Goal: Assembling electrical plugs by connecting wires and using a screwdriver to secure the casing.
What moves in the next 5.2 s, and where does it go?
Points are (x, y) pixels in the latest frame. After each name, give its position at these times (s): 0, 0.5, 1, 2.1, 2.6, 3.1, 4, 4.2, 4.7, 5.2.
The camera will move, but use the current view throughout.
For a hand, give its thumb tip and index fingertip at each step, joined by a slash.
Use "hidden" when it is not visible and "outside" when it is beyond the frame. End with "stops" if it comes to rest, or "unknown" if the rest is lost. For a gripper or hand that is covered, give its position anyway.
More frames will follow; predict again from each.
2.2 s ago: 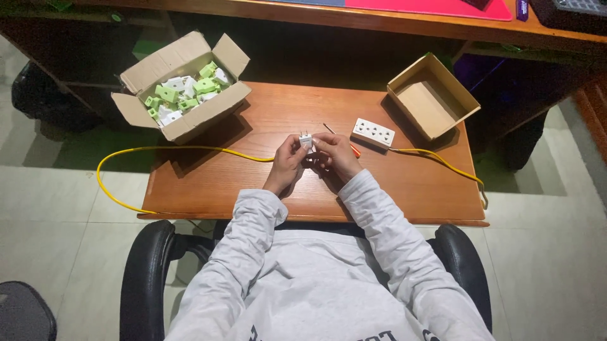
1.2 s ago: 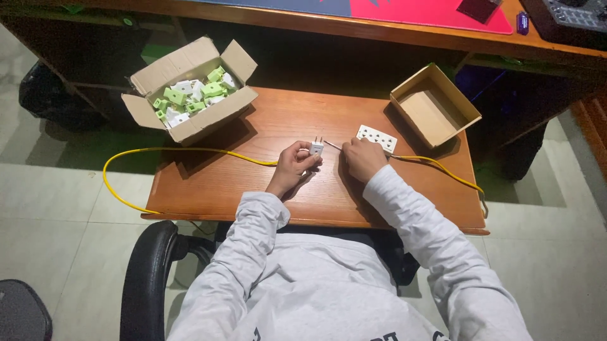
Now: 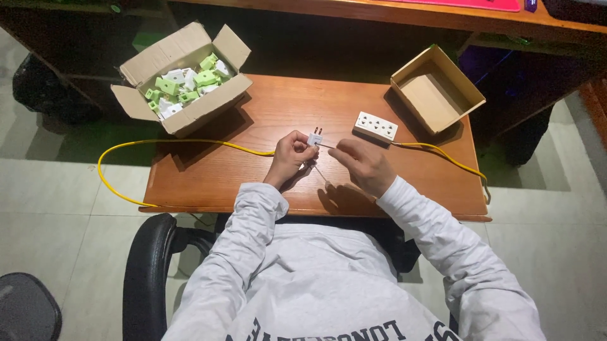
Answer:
right hand: (343, 154)/(331, 150) (336, 151)/(345, 146) (335, 153)/(352, 148) (338, 149)/(351, 141) (338, 149)/(353, 143) (339, 149)/(343, 140) (338, 152)/(349, 150) stops

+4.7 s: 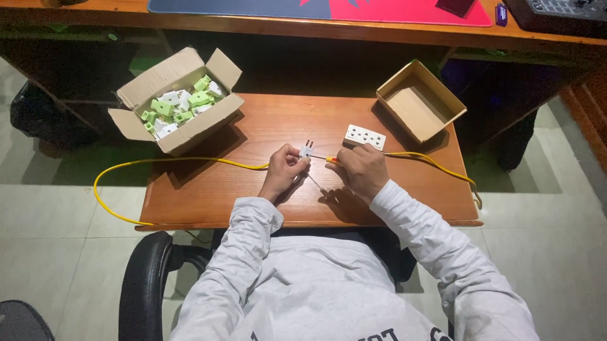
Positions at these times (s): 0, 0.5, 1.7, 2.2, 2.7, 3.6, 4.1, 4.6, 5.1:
white two-pin plug: (306, 152) (307, 152) (310, 153) (344, 118) (404, 108) (402, 114) stops
white two-pin plug: (214, 89) (214, 89) (214, 89) (214, 89) (214, 89) (214, 89) (214, 89) (219, 92) (255, 109)
left hand: (312, 162)/(304, 155) (312, 163)/(304, 156) (310, 159)/(312, 154) (315, 164)/(313, 164) (324, 181)/(316, 179) (320, 184)/(318, 180) (207, 92)/(208, 86) (220, 93)/(214, 80) (261, 118)/(259, 98)
right hand: (329, 163)/(341, 162) (327, 165)/(338, 161) (322, 167)/(323, 155) (346, 121)/(344, 113) (406, 108)/(410, 109) (402, 89)/(397, 84) (329, 184)/(320, 167) stops

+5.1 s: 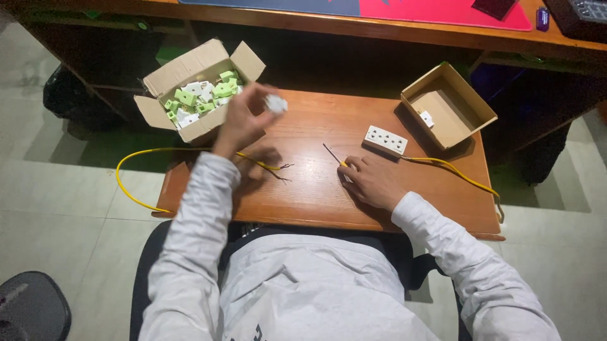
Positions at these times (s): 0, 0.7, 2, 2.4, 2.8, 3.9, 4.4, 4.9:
white two-pin plug: (275, 104) (322, 149) (331, 148) (323, 174) (288, 180) (328, 151) stops
red and yellow screwdriver: (342, 164) (348, 163) (364, 144) (354, 161) (366, 157) (359, 151) (357, 155) (357, 157)
left hand: (280, 114)/(280, 93) (319, 149)/(325, 138) (333, 156)/(334, 150) (323, 182)/(325, 172) (282, 182)/(288, 172) (330, 160)/(330, 152) (332, 160)/(329, 153) (332, 163)/(329, 158)
right hand: (342, 183)/(339, 170) (354, 174)/(348, 163) (350, 147)/(344, 140) (350, 159)/(343, 145) (373, 144)/(363, 129) (356, 151)/(352, 145) (350, 154)/(359, 150) (351, 154)/(347, 145)

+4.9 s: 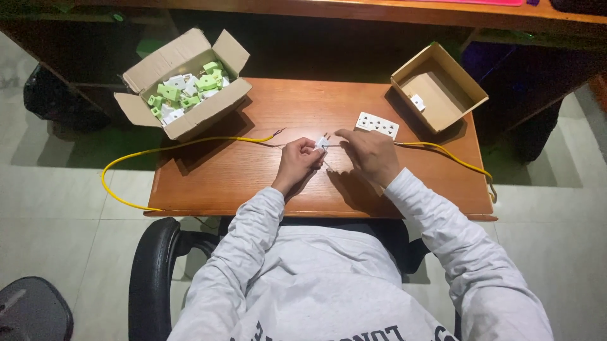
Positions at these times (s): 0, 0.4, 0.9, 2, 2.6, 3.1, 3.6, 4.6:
right hand: (342, 142)/(338, 133) (346, 143)/(343, 139) (339, 156)/(337, 139) (341, 158)/(329, 132) (342, 149)/(333, 136) (341, 151)/(337, 138) (346, 153)/(333, 130) (341, 146)/(336, 134)

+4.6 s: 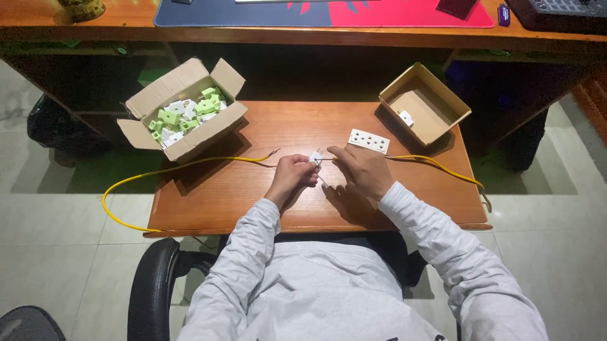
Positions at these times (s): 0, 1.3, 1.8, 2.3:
right hand: (334, 162)/(329, 150) (312, 182)/(314, 146) (312, 173)/(311, 147) (311, 176)/(311, 149)

